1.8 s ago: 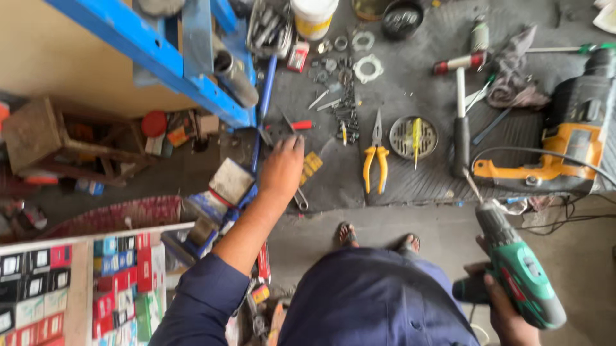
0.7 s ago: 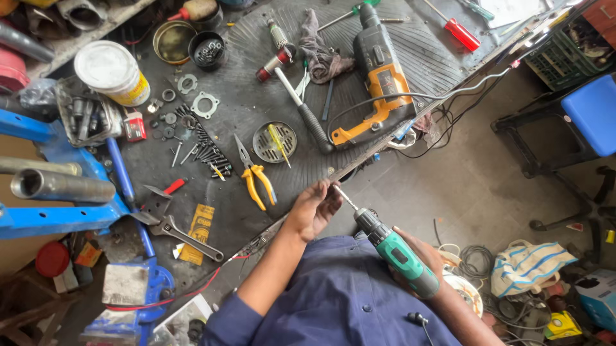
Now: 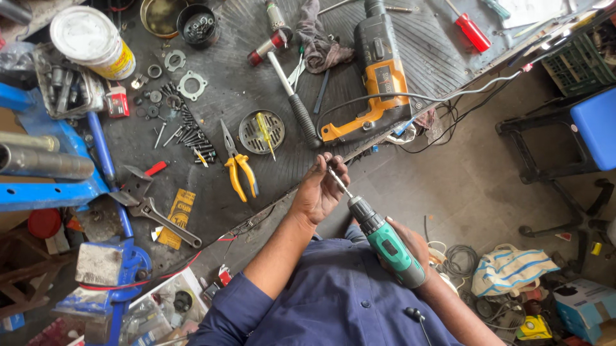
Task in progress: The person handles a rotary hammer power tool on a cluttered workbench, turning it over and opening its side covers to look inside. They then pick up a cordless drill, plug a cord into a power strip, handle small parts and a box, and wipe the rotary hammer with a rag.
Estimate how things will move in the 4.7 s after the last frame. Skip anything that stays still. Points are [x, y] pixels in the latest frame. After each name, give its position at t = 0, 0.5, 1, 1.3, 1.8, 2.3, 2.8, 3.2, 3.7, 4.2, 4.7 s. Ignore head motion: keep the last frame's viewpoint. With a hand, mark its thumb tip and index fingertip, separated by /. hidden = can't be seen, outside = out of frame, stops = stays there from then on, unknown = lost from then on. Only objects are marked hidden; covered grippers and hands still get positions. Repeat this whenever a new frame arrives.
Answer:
green cordless drill: [389, 244] [385, 241] [387, 241] [389, 240] [388, 241] [374, 234] [360, 225] [357, 225] stops
small dark screw: [327, 164] [329, 170] [332, 165] [334, 162] [333, 161] [337, 159] [335, 151] stops
left hand: [319, 159]/[326, 160] [310, 156]/[318, 160] [316, 142]/[324, 150] [329, 157]/[334, 158] [327, 161]/[334, 161] [333, 159]/[340, 156] [332, 152]/[338, 151] stops
right hand: [377, 252]/[387, 219] [377, 251]/[388, 216] [377, 249]/[390, 215] [376, 249]/[388, 214] [376, 249]/[388, 216] [374, 240]/[377, 210] [367, 226]/[367, 204] [363, 226]/[362, 206] stops

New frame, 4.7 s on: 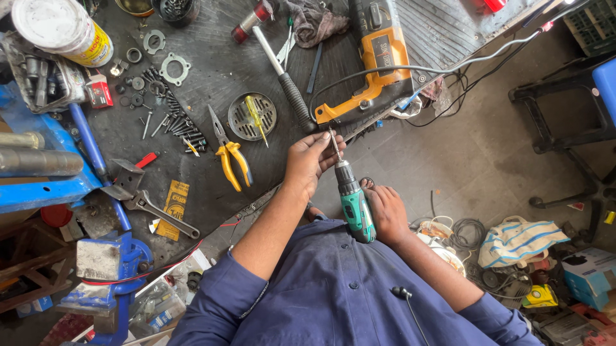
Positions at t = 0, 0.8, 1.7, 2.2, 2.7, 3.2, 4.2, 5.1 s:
green cordless drill: [356, 208] [356, 206] [353, 205] [359, 201] [434, 198] [471, 189] [500, 162] [494, 185]
orange and black rotary hammer: [383, 51] [383, 51] [381, 51] [382, 50] [414, 35] [453, 14] stops
left hand: [326, 135]/[333, 136] [328, 138]/[321, 106] [322, 134]/[318, 102] [322, 133]/[319, 101] [400, 91]/[413, 51] [370, 136]/[370, 121] [453, 114]/[457, 112] [470, 90]/[475, 93]
right hand: [364, 207]/[363, 189] [362, 208]/[363, 188] [362, 203]/[361, 189] [367, 201]/[363, 180] [439, 187]/[436, 184] [473, 180]/[476, 168] [482, 169]/[492, 155] [483, 191]/[489, 183]

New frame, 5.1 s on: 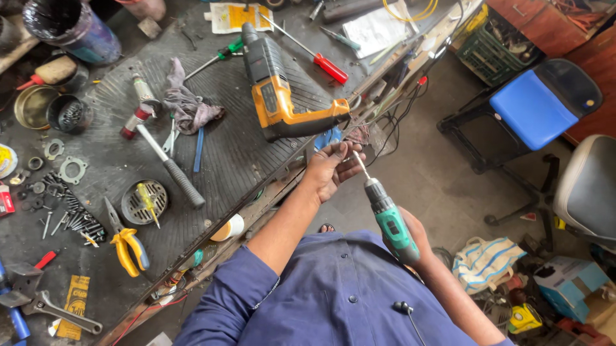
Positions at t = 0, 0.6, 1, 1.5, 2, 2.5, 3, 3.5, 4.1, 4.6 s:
green cordless drill: [391, 224] [382, 222] [366, 210] [366, 209] [367, 209] [364, 205] [364, 201] [361, 202] [364, 200] [390, 198]
orange and black rotary hammer: [272, 96] [272, 96] [272, 96] [272, 96] [272, 96] [272, 96] [271, 90] [268, 90] [267, 88] [265, 80]
small dark screw: hidden [347, 142] [341, 123] [341, 123] [342, 127] hidden hidden hidden hidden hidden
left hand: [343, 145]/[349, 147] [343, 142]/[352, 141] [337, 129]/[348, 125] [339, 132]/[349, 130] [339, 133]/[346, 128] [328, 137]/[332, 127] [337, 123]/[326, 106] [333, 120]/[322, 104] [334, 119]/[321, 104] [325, 106]/[313, 96]
right hand: [384, 231]/[386, 223] [381, 225]/[381, 207] [371, 214]/[371, 192] [372, 213]/[373, 191] [373, 212]/[373, 191] [369, 208]/[370, 186] [365, 204]/[366, 183] [365, 205]/[368, 193] [367, 204]/[367, 185] [394, 193]/[389, 170]

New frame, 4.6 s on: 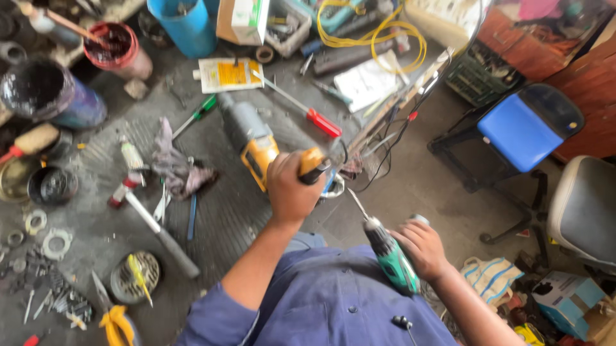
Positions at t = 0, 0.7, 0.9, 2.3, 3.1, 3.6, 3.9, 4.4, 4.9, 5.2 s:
green cordless drill: [393, 259] [376, 159] [359, 97] outside stops
orange and black rotary hammer: [260, 152] [258, 159] [259, 159] [265, 148] [239, 183] [256, 177] [253, 179] [256, 177] [246, 191] [231, 200]
yellow tester screwdriver: [138, 277] [138, 277] [138, 277] [138, 277] [138, 277] [71, 318] outside stops
round slotted metal cover: [135, 277] [135, 277] [135, 277] [135, 277] [135, 277] [135, 277] [135, 277] [31, 304] [15, 318] [15, 318]
left hand: [321, 169]/[309, 161] [284, 200]/[299, 189] [281, 202]/[296, 193] [255, 191]/[222, 177] [193, 234]/[168, 228] [77, 317]/[53, 324] [105, 307]/[74, 310] [62, 294]/outside [127, 240]/[121, 244] [155, 227]/[148, 234]
right hand: [395, 249]/[389, 227] [376, 178]/[385, 145] [367, 131]/[375, 84] [289, 149]/[256, 122] [316, 184]/[311, 158] [324, 190]/[322, 174] [306, 189]/[305, 173] [304, 184]/[298, 158] [297, 193]/[290, 165] [286, 202]/[276, 173]

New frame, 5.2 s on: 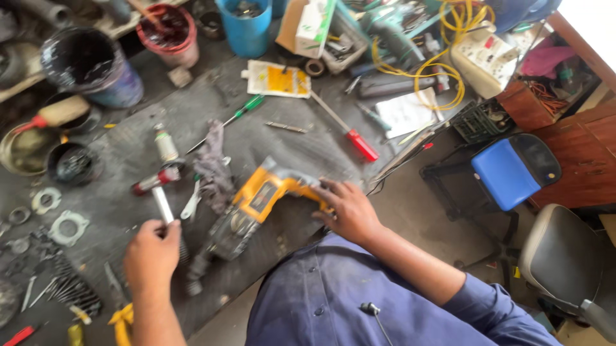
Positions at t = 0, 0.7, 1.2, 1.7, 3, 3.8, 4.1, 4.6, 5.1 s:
orange and black rotary hammer: [255, 204] [238, 220] stops
red-headed mallet with black grip: [166, 211] [214, 157] [201, 159] stops
white notepad: [409, 113] [390, 125] [392, 130] [442, 167] [415, 154] [415, 154] hidden hidden hidden
light green pen: hidden [403, 143] [409, 145] [422, 168] hidden hidden hidden hidden hidden
yellow wire: [438, 82] [438, 82] [438, 82] [438, 82] [438, 82] [438, 82] [438, 82] [438, 82] [437, 65]
small black screwdriver: hidden hidden hidden hidden hidden hidden hidden [408, 181] [400, 168]
left hand: [175, 222]/[164, 227] [232, 154]/[224, 150] [415, 145]/[414, 136] [444, 164]/[421, 147] [435, 140]/[412, 131] [470, 160]/[474, 144] [465, 169]/[456, 149] [418, 180]/[407, 167] [405, 168]/[407, 157]
right hand: [318, 216]/[314, 187] [422, 127]/[434, 124] [428, 129]/[422, 122] [473, 157]/[464, 152] [476, 141]/[481, 129] [454, 143]/[467, 126] [442, 115]/[442, 106] [467, 155]/[455, 148] [415, 93]/[412, 83]

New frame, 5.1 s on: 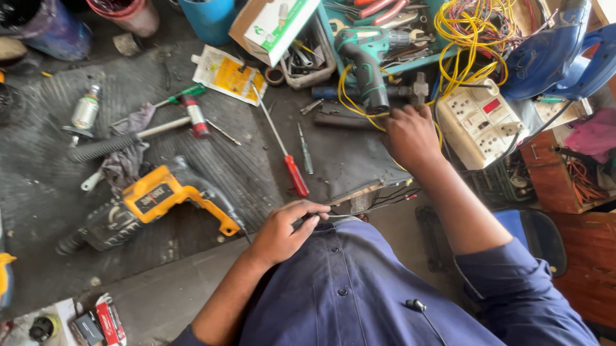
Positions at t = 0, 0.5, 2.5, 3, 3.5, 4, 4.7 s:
yellow wire: [428, 111] [433, 152] [462, 38] stops
green and white cardboard box: [275, 25] [275, 25] [275, 25] [302, 71] outside hidden hidden
small black screwdriver: [313, 217] [290, 200] [347, 154] [332, 156] [332, 156] [336, 156] [354, 164]
left hand: [317, 219]/[325, 208] [298, 196]/[307, 187] outside [273, 114]/[272, 69] outside [9, 263]/[15, 252] [307, 117]/[301, 110]
right hand: [384, 136]/[385, 124] [490, 116]/[480, 111] [350, 162]/[347, 150] [342, 178]/[352, 138] [343, 169]/[343, 145] [343, 162]/[345, 149] [352, 174]/[358, 167]

